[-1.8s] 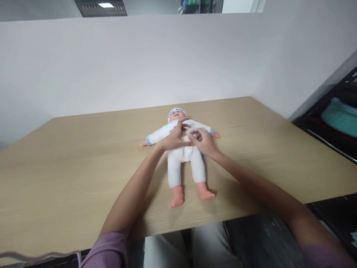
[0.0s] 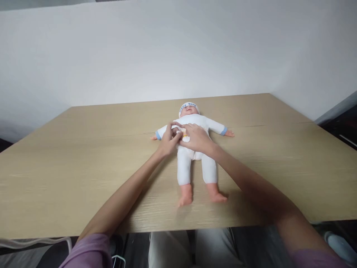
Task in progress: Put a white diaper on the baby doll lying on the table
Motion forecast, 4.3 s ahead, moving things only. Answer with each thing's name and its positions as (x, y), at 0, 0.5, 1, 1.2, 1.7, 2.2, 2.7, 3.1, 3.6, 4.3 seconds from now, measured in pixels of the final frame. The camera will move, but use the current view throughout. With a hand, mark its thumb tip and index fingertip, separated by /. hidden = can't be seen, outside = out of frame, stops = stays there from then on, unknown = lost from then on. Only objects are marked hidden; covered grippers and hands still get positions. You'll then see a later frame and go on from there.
left hand: (183, 132)/(181, 127) (182, 132)/(180, 124) (185, 136)/(179, 130) (185, 135)/(180, 131) (192, 171)/(186, 176) (193, 161)/(189, 162) (193, 159)/(188, 156) (191, 157)/(188, 157) (190, 157)/(187, 157) (191, 156)/(185, 154)
right hand: (179, 139)/(179, 129) (179, 131)/(180, 126) (187, 133)/(181, 125) (188, 132)/(182, 125) (201, 171)/(201, 170) (199, 165)/(199, 158) (199, 167)/(197, 158) (199, 166)/(197, 158) (201, 160)/(203, 156) (202, 159)/(206, 151)

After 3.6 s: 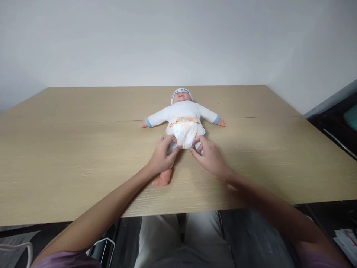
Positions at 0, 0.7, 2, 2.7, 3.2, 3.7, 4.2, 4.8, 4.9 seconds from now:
left hand: (180, 146)/(177, 146) (181, 145)/(176, 143) (179, 142)/(174, 140) (180, 145)/(177, 144) stops
right hand: (192, 150)/(193, 146) (192, 148)/(197, 141) (191, 150)/(195, 144) (191, 155)/(189, 147) (191, 151)/(192, 144) (195, 150)/(193, 144) (190, 156)/(190, 145) (195, 144)/(200, 141) (196, 145)/(198, 144)

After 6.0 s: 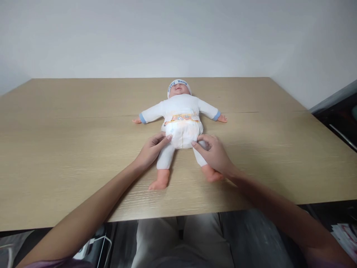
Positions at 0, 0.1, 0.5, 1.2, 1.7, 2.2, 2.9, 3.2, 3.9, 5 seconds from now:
baby doll in white outfit: (182, 126) (182, 126) (182, 126) (182, 130) (185, 130) outside outside outside outside outside
white diaper: (182, 132) (182, 132) (182, 132) (182, 137) (188, 137) outside outside outside outside (223, 256)
left hand: (172, 137)/(176, 139) (172, 137)/(174, 141) (168, 139)/(167, 138) (158, 117)/(156, 107) (162, 121)/(154, 117) outside outside outside outside outside
right hand: (193, 143)/(194, 144) (193, 143)/(194, 144) (199, 143)/(197, 141) (201, 115)/(202, 104) (202, 117)/(204, 111) (240, 217)/(230, 200) outside (225, 257)/(219, 253) outside unknown

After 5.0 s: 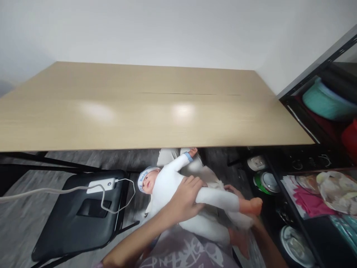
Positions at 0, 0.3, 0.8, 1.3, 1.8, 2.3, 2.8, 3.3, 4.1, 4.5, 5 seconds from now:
baby doll in white outfit: (184, 199) (183, 202) (178, 194) (176, 190) (178, 193) (180, 202) (194, 171) (187, 154) (181, 112) (180, 98) (179, 91)
white diaper: (203, 175) (200, 166) (191, 162) (188, 164) (191, 153) stops
left hand: (203, 201)/(206, 190) (200, 211)/(206, 200) (199, 206)/(200, 196) (199, 201)/(198, 191) (200, 211)/(204, 198) (153, 223)/(152, 221) (166, 160)/(160, 143) (163, 146)/(159, 134) (162, 106)/(154, 106) (163, 94)/(154, 95) (161, 90)/(154, 86)

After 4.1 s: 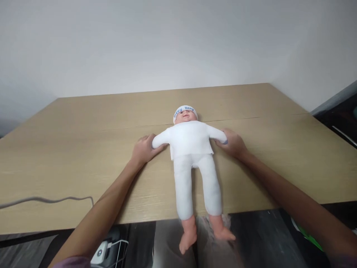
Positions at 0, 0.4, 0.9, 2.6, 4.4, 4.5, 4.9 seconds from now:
baby doll in white outfit: (192, 153) (189, 131) (186, 121) (191, 122) stops
left hand: (166, 145)/(156, 143) (167, 127)/(156, 127) (165, 121)/(157, 116) unknown
right hand: (215, 140)/(219, 136) (207, 122)/(212, 119) (206, 116)/(210, 111) unknown

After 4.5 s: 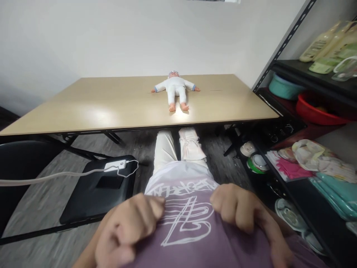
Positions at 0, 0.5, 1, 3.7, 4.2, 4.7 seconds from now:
white diaper: (191, 145) (191, 145) (191, 145) (189, 143) (183, 129) (179, 126)
left hand: (126, 265)/(122, 235) (168, 182)/(156, 186) (164, 175)/(174, 175) (189, 137)/(188, 145) (180, 133)/(180, 137) (177, 125)/(179, 129)
right hand: outside/(250, 219) (203, 175)/(206, 178) (204, 177)/(192, 171) (194, 139)/(195, 146) (187, 138)/(191, 137) (185, 127)/(190, 125)

